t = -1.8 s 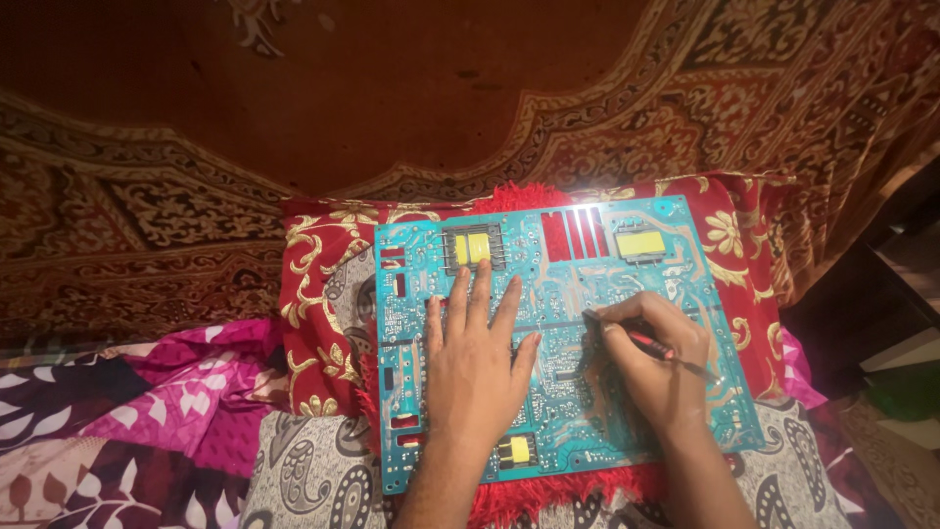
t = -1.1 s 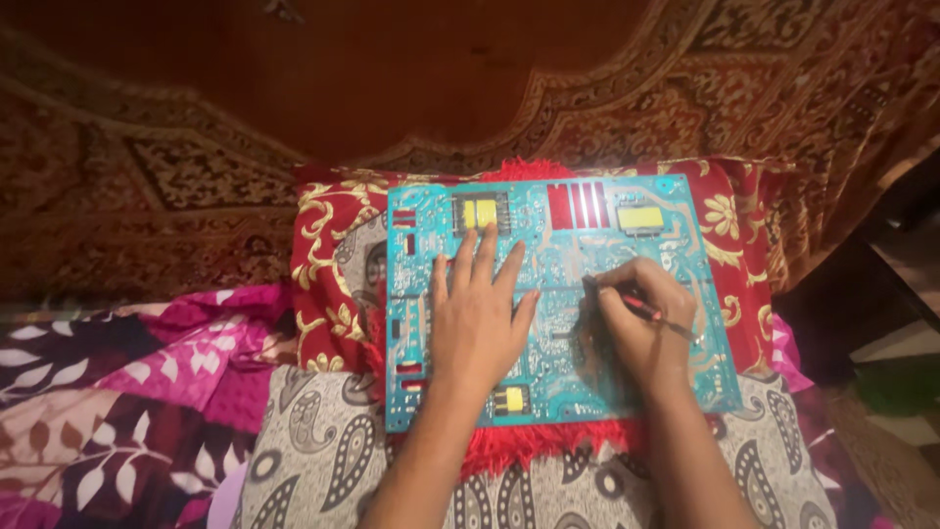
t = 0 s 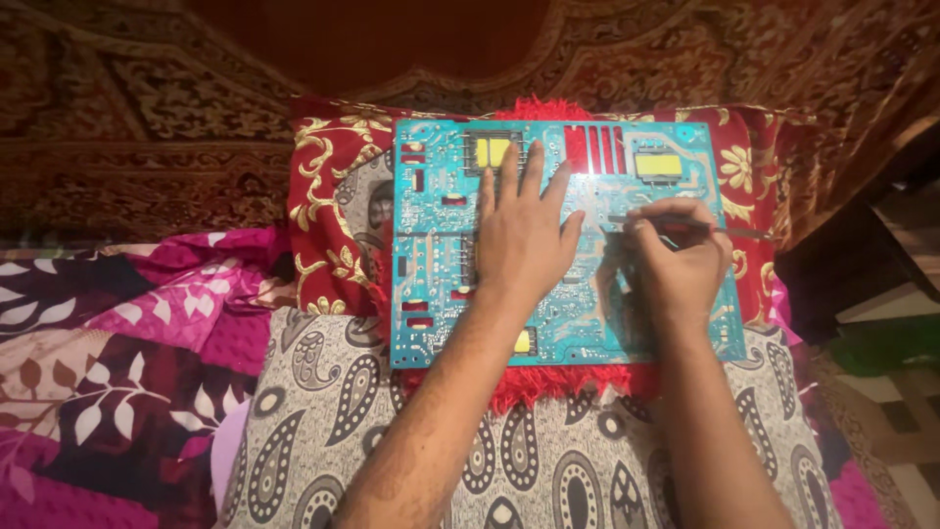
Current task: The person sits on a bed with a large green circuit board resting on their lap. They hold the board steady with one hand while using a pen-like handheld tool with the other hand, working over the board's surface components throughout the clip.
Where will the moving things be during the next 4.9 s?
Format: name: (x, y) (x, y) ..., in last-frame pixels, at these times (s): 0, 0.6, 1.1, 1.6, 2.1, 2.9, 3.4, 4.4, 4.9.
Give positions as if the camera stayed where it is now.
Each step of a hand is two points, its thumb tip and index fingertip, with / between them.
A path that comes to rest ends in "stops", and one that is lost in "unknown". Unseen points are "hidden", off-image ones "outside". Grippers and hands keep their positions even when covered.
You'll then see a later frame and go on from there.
red and black pen-like tool: (687, 229) (673, 228) (674, 259) (670, 255) (670, 255) (671, 251) (674, 248) (677, 251) (670, 260)
right hand: (637, 223)/(647, 215) (627, 233)/(625, 226) (623, 254)/(625, 248) (622, 250)/(619, 242) (624, 249)/(618, 244) (623, 245)/(620, 243) (626, 247)/(620, 243) (629, 243)/(624, 229) (626, 256)/(625, 244)

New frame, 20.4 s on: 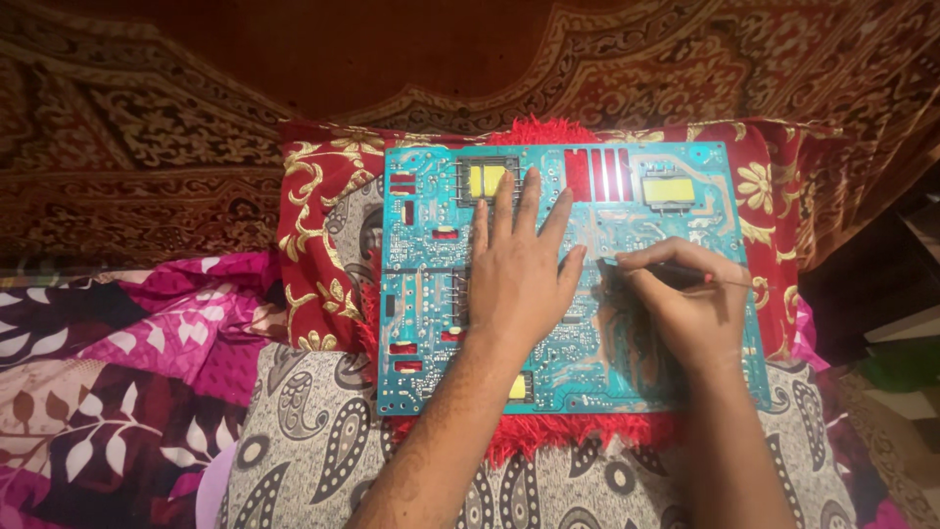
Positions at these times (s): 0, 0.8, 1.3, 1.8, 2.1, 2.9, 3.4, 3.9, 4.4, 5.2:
red and black pen-like tool: (687, 275) (690, 268) (677, 275) (681, 306) (701, 302) (703, 290) (684, 289) (693, 290) stops
right hand: (633, 268)/(627, 257) (632, 262)/(629, 253) (627, 266)/(624, 256) (632, 291)/(623, 264) (651, 286)/(644, 258) (653, 267)/(663, 247) (639, 264)/(645, 242) (641, 269)/(643, 249) stops

